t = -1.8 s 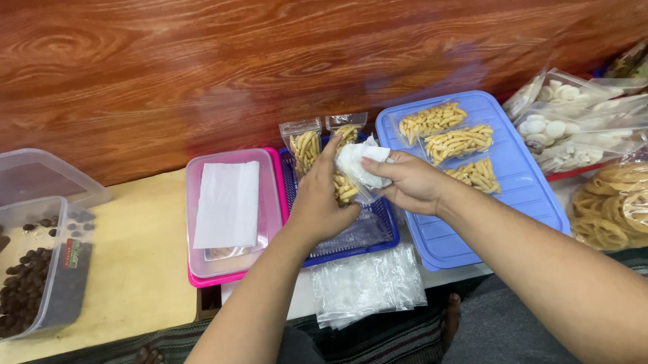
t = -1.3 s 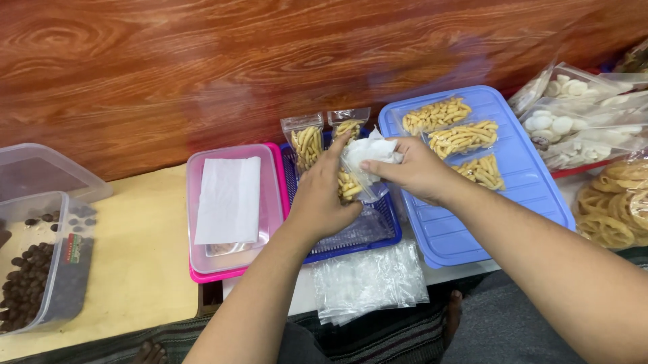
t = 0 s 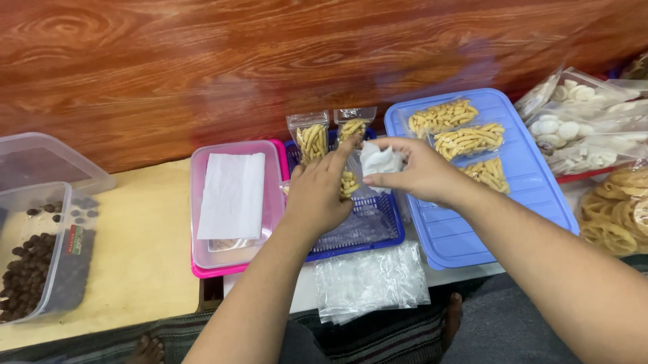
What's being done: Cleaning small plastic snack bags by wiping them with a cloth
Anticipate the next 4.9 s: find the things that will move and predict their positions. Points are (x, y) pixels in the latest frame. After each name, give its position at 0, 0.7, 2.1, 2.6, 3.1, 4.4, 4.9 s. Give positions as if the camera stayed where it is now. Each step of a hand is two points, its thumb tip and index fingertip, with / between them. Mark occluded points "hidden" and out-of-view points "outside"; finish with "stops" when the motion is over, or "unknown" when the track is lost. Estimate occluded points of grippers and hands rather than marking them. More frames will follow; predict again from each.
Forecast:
crumpled white tissue: (380, 162) (389, 143) (380, 162) (380, 155) (373, 151) (372, 146) (345, 158)
small clear bag of yellow snack sticks: (346, 183) (359, 185) (352, 185) (349, 184) (357, 186) (353, 188) (354, 196)
left hand: (345, 202)/(355, 136) (359, 207)/(366, 138) (360, 201)/(354, 141) (356, 202)/(352, 135) (361, 203)/(356, 133) (363, 208)/(343, 162) (372, 201)/(349, 174)
right hand: (367, 181)/(365, 147) (371, 164)/(374, 130) (372, 190)/(367, 157) (368, 183)/(368, 153) (355, 174)/(360, 157) (381, 155)/(366, 141) (354, 182)/(341, 158)

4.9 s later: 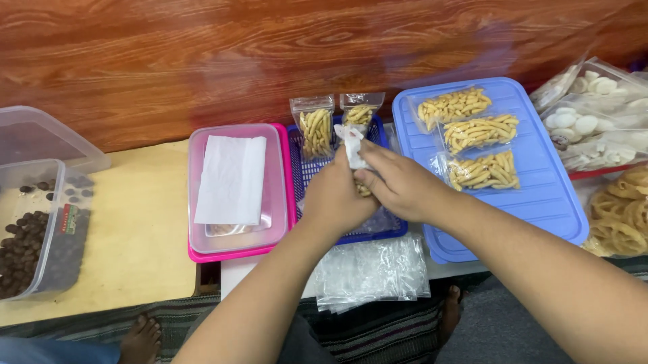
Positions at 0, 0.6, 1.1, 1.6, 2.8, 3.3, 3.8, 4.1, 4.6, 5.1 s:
crumpled white tissue: (352, 146) (366, 137) (353, 143) (343, 172) (345, 175) (331, 197) (334, 205) (357, 162) (350, 161) (375, 167)
small clear bag of yellow snack sticks: (360, 186) (356, 183) (357, 196) (349, 190) (353, 192) (325, 160) (315, 160) (365, 201) (355, 212) (348, 208)
left hand: (379, 191)/(356, 162) (371, 157)/(347, 118) (336, 131)/(359, 127) (321, 123)/(357, 127) (324, 128)/(348, 116) (278, 124)/(334, 121) (260, 123)/(316, 113) (340, 141)/(377, 158) (385, 188)/(389, 171) (386, 219)/(387, 187)
right hand: (361, 171)/(348, 146) (366, 156)/(352, 143) (358, 166)/(360, 163) (355, 181)/(337, 168) (354, 177)/(343, 169) (354, 189)/(337, 191) (357, 200)/(341, 202) (371, 158)/(359, 154) (366, 165)/(362, 155) (381, 176)/(368, 162)

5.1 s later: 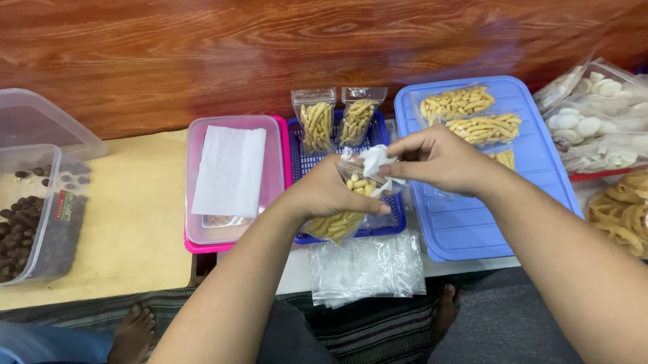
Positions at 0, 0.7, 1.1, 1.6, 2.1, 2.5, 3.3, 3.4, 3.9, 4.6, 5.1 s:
crumpled white tissue: (376, 162) (384, 137) (388, 140) (380, 141) (371, 149) (382, 157) (347, 151) (353, 146) (343, 148) (350, 143) (329, 176)
small clear bag of yellow snack sticks: (347, 202) (364, 167) (364, 179) (369, 179) (343, 163) (341, 165) (340, 178) (349, 181) (338, 175) (347, 180) (320, 155)
left hand: (385, 215)/(387, 182) (405, 184)/(364, 122) (372, 198)/(370, 135) (373, 197)/(369, 129) (371, 170)/(335, 116) (375, 177)/(328, 117) (322, 125)/(364, 137) (330, 124)/(375, 131) (311, 125)/(351, 127) (330, 119)/(370, 122) (264, 114)/(312, 100)
right hand: (382, 171)/(369, 156) (387, 146)/(381, 126) (380, 153)/(375, 153) (371, 150)/(366, 155) (376, 151)/(363, 157) (382, 172)/(378, 165) (361, 153)/(341, 138) (367, 146)/(345, 133) (353, 168)/(341, 153) (367, 160)/(339, 142) (349, 200)/(320, 181)

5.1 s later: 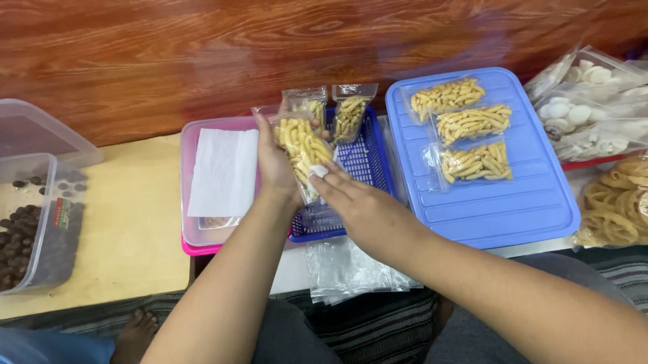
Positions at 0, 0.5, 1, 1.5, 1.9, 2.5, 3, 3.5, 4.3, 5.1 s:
crumpled white tissue: (317, 174) (350, 179) (428, 166) (526, 123) (527, 120) (524, 95) (447, 124) (382, 173) (351, 127) (357, 117)
small clear bag of yellow snack sticks: (305, 154) (340, 163) (388, 156) (472, 129) (467, 133) (481, 127) stops
left hand: (250, 115)/(299, 99) (303, 123)/(333, 112) (369, 120)/(328, 128) (416, 157)/(400, 147) (398, 221)/(378, 208) (381, 201)/(377, 205) (322, 267)/(328, 253) (287, 298)/(271, 285) (340, 212)/(322, 194) (353, 223)/(339, 205)
right hand: (338, 197)/(308, 180) (371, 195)/(347, 184) (410, 204)/(404, 148) (499, 123)/(497, 125) (502, 119)/(509, 117) (496, 96)/(503, 85) (425, 125)/(423, 107) (370, 190)/(360, 168) (352, 129)/(347, 123) (346, 115)/(366, 77)

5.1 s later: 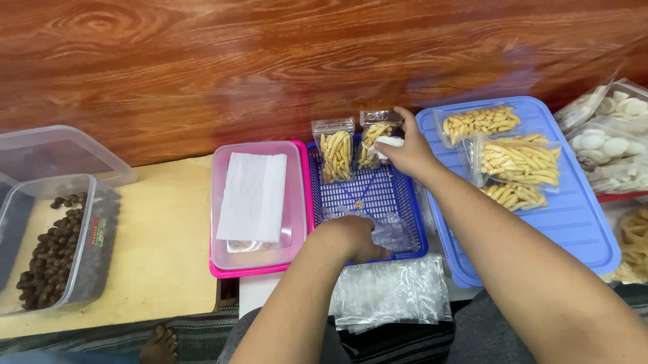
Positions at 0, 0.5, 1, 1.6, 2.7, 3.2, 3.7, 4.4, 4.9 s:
crumpled white tissue: (388, 145) (387, 144) (394, 153) (411, 172) (415, 194) (416, 197) (417, 198) (422, 195) (431, 182)
small clear bag of yellow snack sticks: (376, 139) (369, 145) (360, 158) (384, 192) (380, 225) (390, 215) (394, 217) (396, 216) (393, 221)
left hand: (386, 254)/(370, 233) (379, 244)/(363, 223) (367, 159)/(343, 142) (385, 165)/(382, 163) (417, 223)/(408, 213) (419, 236)/(415, 208) (416, 241)/(415, 208) (419, 236)/(417, 206) (427, 235)/(417, 217)
right hand: (377, 142)/(397, 106) (376, 137)/(383, 131) (380, 146)/(380, 141) (396, 160)/(398, 159) (410, 185)/(401, 179) (411, 181)/(400, 185) (413, 185)/(401, 188) (414, 186)/(403, 187) (418, 202)/(408, 176)

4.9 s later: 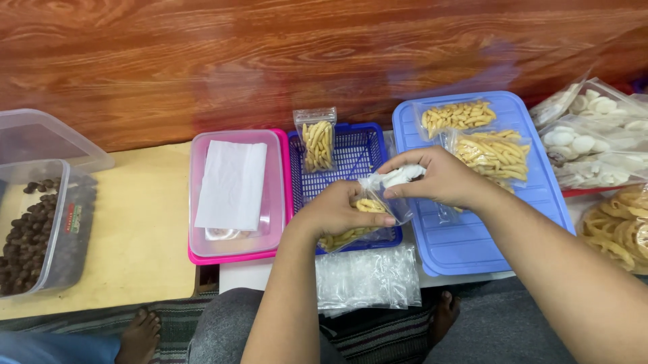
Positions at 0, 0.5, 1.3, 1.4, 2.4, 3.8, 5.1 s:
crumpled white tissue: (399, 177) (398, 167) (400, 178) (399, 176) (402, 161) (391, 170) (383, 170)
small clear bag of yellow snack sticks: (362, 213) (363, 194) (365, 198) (365, 197) (361, 189) (364, 193) (348, 201)
left hand: (392, 228)/(385, 209) (393, 200)/(376, 183) (393, 207)/(385, 186) (393, 207)/(386, 187) (389, 194)/(375, 161) (374, 209)/(375, 157) (376, 213)/(356, 173)
right hand: (385, 196)/(378, 170) (383, 179)/(387, 167) (384, 187)/(376, 160) (383, 185)/(376, 168) (388, 167)/(384, 151) (392, 166)/(381, 164) (369, 184)/(371, 170)

